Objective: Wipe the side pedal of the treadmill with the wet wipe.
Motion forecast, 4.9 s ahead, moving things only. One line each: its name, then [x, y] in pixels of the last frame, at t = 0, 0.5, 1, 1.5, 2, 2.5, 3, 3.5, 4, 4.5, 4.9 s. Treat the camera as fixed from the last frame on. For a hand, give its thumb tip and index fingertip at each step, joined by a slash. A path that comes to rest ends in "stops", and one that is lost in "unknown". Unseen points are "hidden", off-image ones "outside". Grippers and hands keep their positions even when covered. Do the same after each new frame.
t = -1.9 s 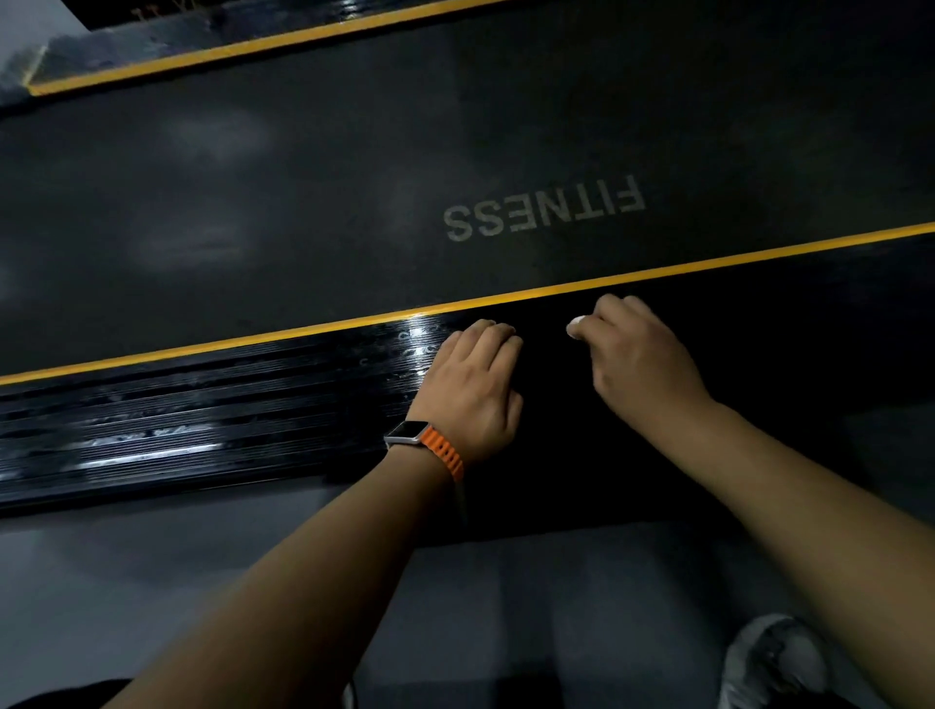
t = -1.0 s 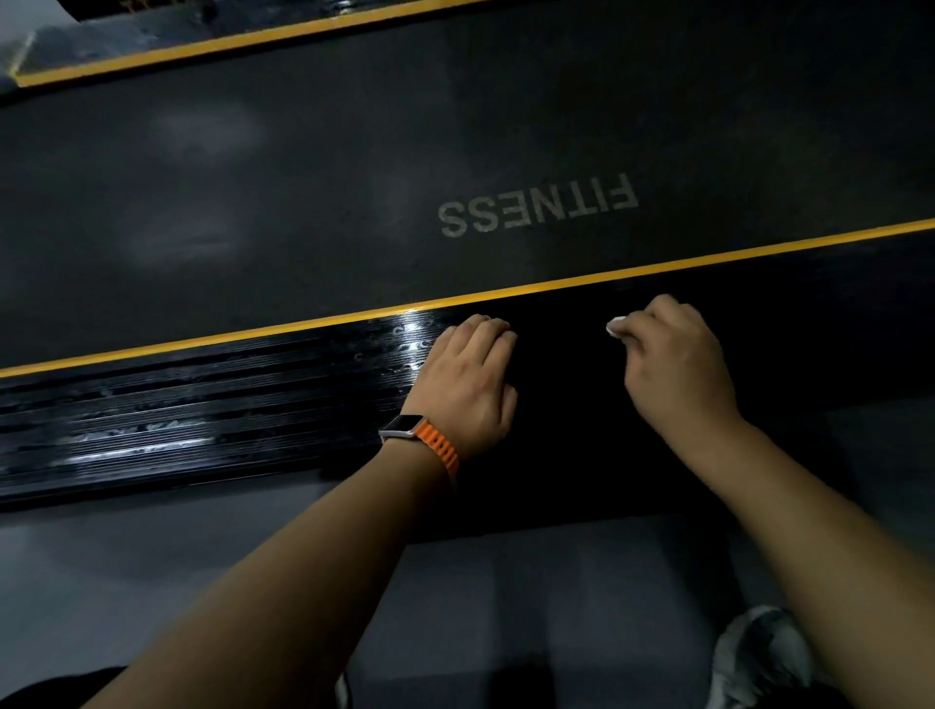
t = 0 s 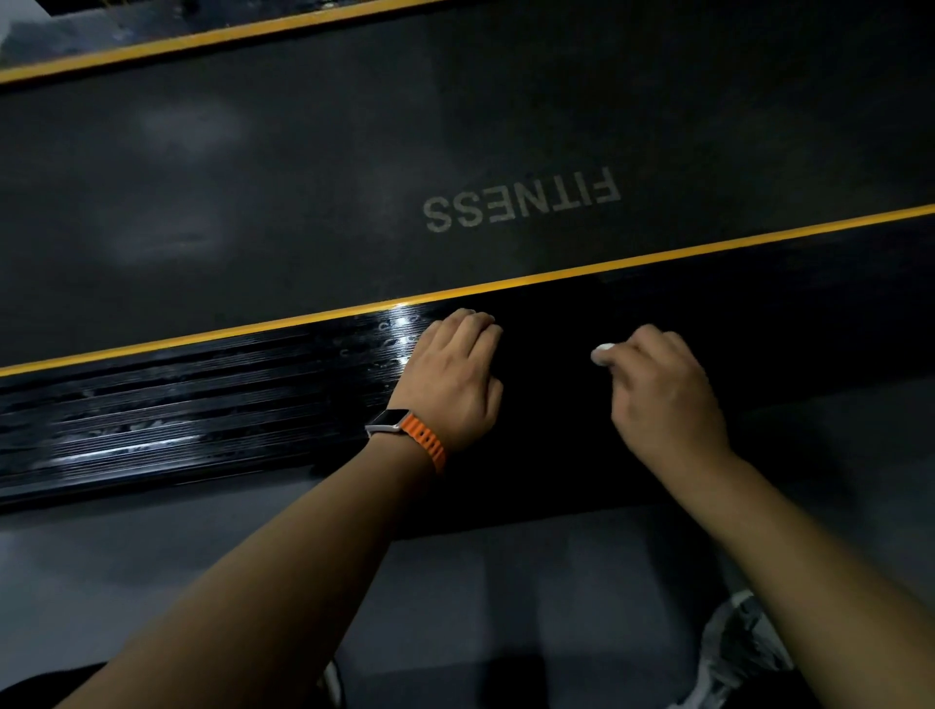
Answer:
crumpled white wet wipe: [602, 352] [576, 383] [672, 365] [642, 348] [618, 328] [605, 316] [608, 292] [614, 273] [645, 260] [645, 283] [670, 289]
left hand: [491, 375]/[491, 331] [492, 374]/[490, 330] [555, 359]/[542, 323] [574, 357]/[563, 316] stops
right hand: [623, 376]/[602, 357] [613, 403]/[590, 383] [693, 382]/[676, 367] [669, 362]/[650, 349] [645, 340]/[624, 332] [633, 326]/[614, 317] [631, 299]/[611, 291] [618, 283]/[601, 279] [651, 270]/[634, 262] [669, 294]/[646, 281] [675, 316]/[651, 301]

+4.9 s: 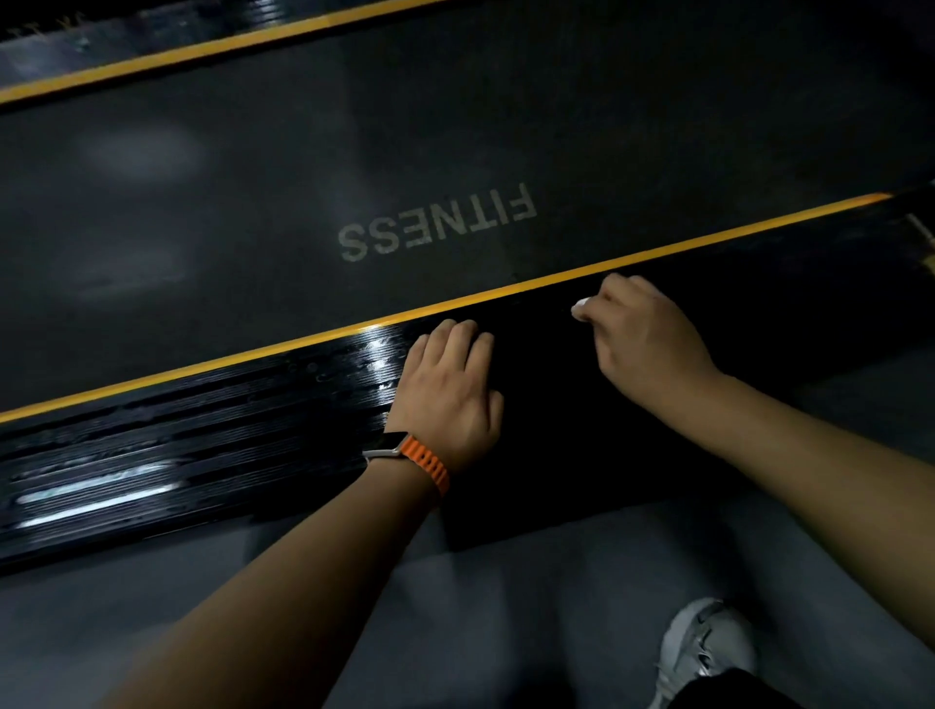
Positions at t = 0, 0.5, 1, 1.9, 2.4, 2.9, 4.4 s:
crumpled white wet wipe: [581, 307] [592, 332] [590, 360] [627, 371] [629, 347] [621, 322] [593, 271]
left hand: [492, 388]/[480, 339] [492, 388]/[482, 341] [492, 390]/[482, 342] [558, 354]/[546, 322] [575, 349]/[557, 316] stops
right hand: [589, 335]/[564, 320] [604, 357]/[579, 342] [609, 386]/[589, 370] [649, 392]/[634, 380] [653, 363]/[633, 349] [647, 335]/[621, 326] [602, 281]/[583, 281]

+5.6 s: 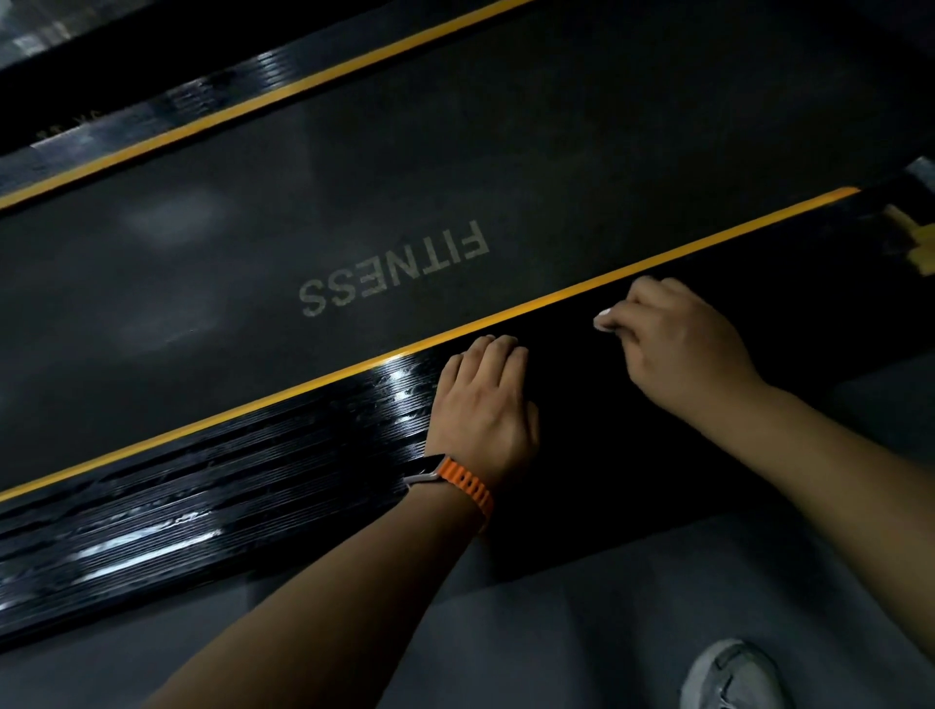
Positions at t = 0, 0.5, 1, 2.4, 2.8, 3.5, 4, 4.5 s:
crumpled white wet wipe: [603, 317] [602, 350] [603, 377] [654, 384] [708, 358] [653, 337] [638, 332] [639, 305]
left hand: [530, 385]/[518, 351] [531, 388]/[519, 352] [530, 386]/[518, 352] [571, 380]/[558, 346] [629, 363]/[599, 324] stops
right hand: [621, 332]/[598, 321] [629, 368]/[600, 356] [641, 386]/[614, 373] [684, 407]/[659, 392] [715, 386]/[695, 383] [687, 347]/[660, 341] [675, 334]/[647, 330] [666, 311]/[644, 308]

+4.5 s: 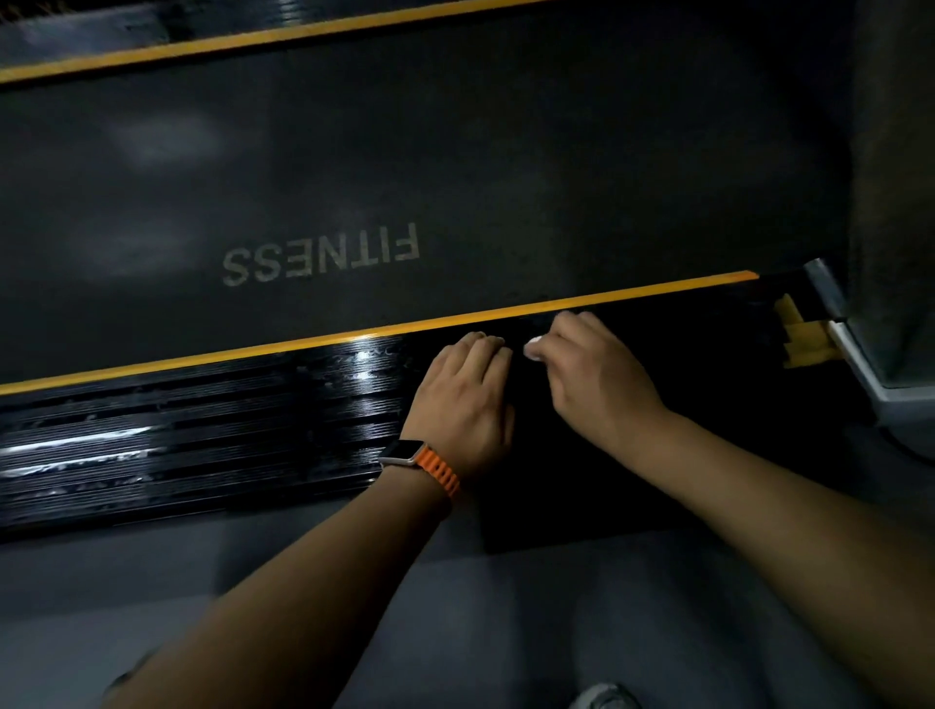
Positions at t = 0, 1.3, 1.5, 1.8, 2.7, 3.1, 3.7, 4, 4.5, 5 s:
crumpled white wet wipe: [535, 345] [553, 319] [558, 336] [554, 352] [541, 404] [588, 402] [623, 389] [581, 379] [597, 347] [598, 328]
right hand: [556, 356]/[538, 348] [563, 346]/[540, 333] [567, 361]/[540, 347] [566, 378]/[541, 362] [578, 417]/[552, 401] [598, 430]/[574, 411] [626, 410]/[608, 396] [609, 400]/[587, 383] [605, 373]/[581, 357] [605, 349]/[584, 333]

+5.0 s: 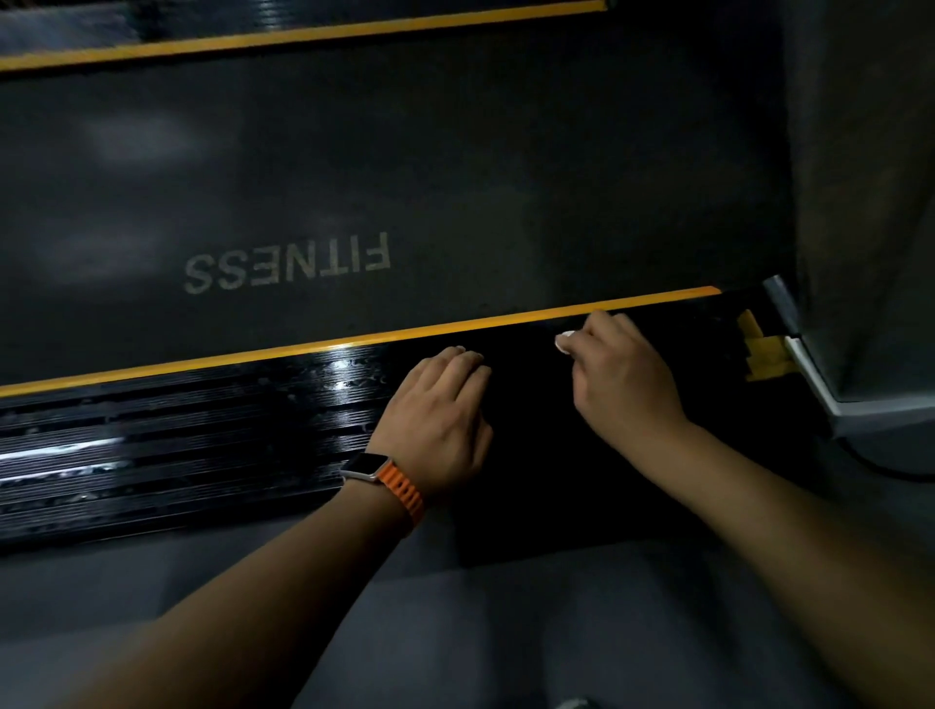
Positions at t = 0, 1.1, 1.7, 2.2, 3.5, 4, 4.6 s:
crumpled white wet wipe: [565, 341] [559, 319] [566, 354] [584, 380] [623, 415] [617, 383] [600, 350]
left hand: [483, 417]/[477, 369] [484, 417]/[477, 369] [484, 416]/[478, 369] [483, 415]/[477, 370] [554, 404]/[546, 355] stops
right hand: [573, 361]/[552, 345] [572, 342]/[549, 330] [597, 372]/[572, 353] [614, 401]/[589, 382] [649, 434]/[632, 416] [646, 401]/[623, 382] [622, 367]/[600, 352]

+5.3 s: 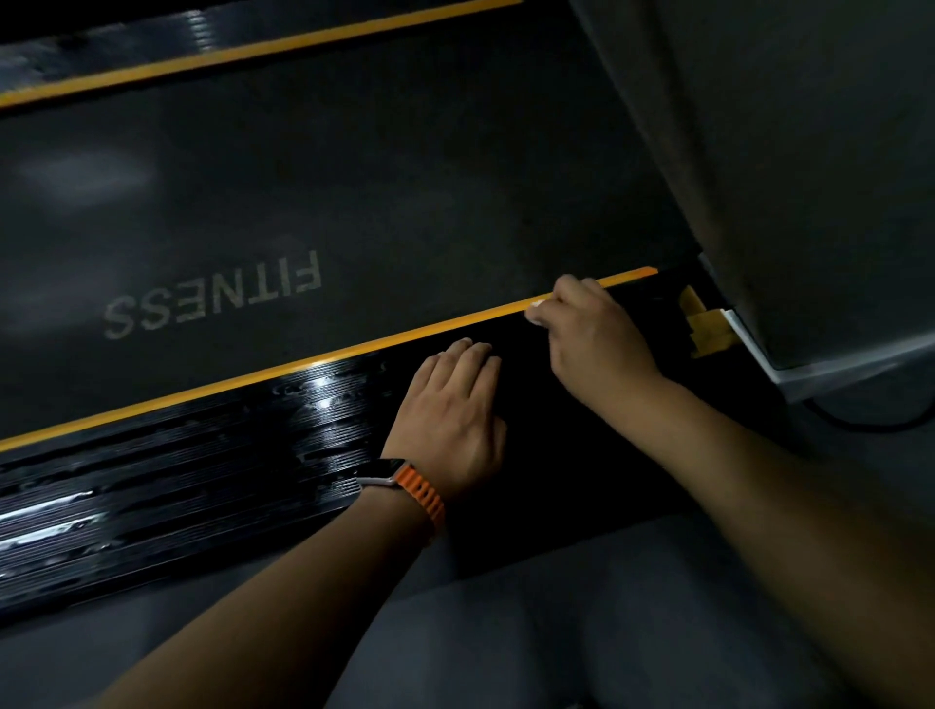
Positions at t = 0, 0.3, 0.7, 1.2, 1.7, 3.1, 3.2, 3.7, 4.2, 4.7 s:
crumpled white wet wipe: [536, 310] [559, 311] [601, 313] [611, 338] [625, 359] [521, 324] [548, 313] [554, 307] [515, 337] [520, 350]
right hand: [564, 320]/[542, 312] [591, 318]/[566, 309] [606, 327]/[583, 318] [618, 359]/[595, 347] [634, 381]/[612, 366] [535, 337]/[528, 340] [576, 314]/[565, 312] [571, 312]/[557, 314] [537, 344]/[524, 338] [528, 357]/[519, 352]

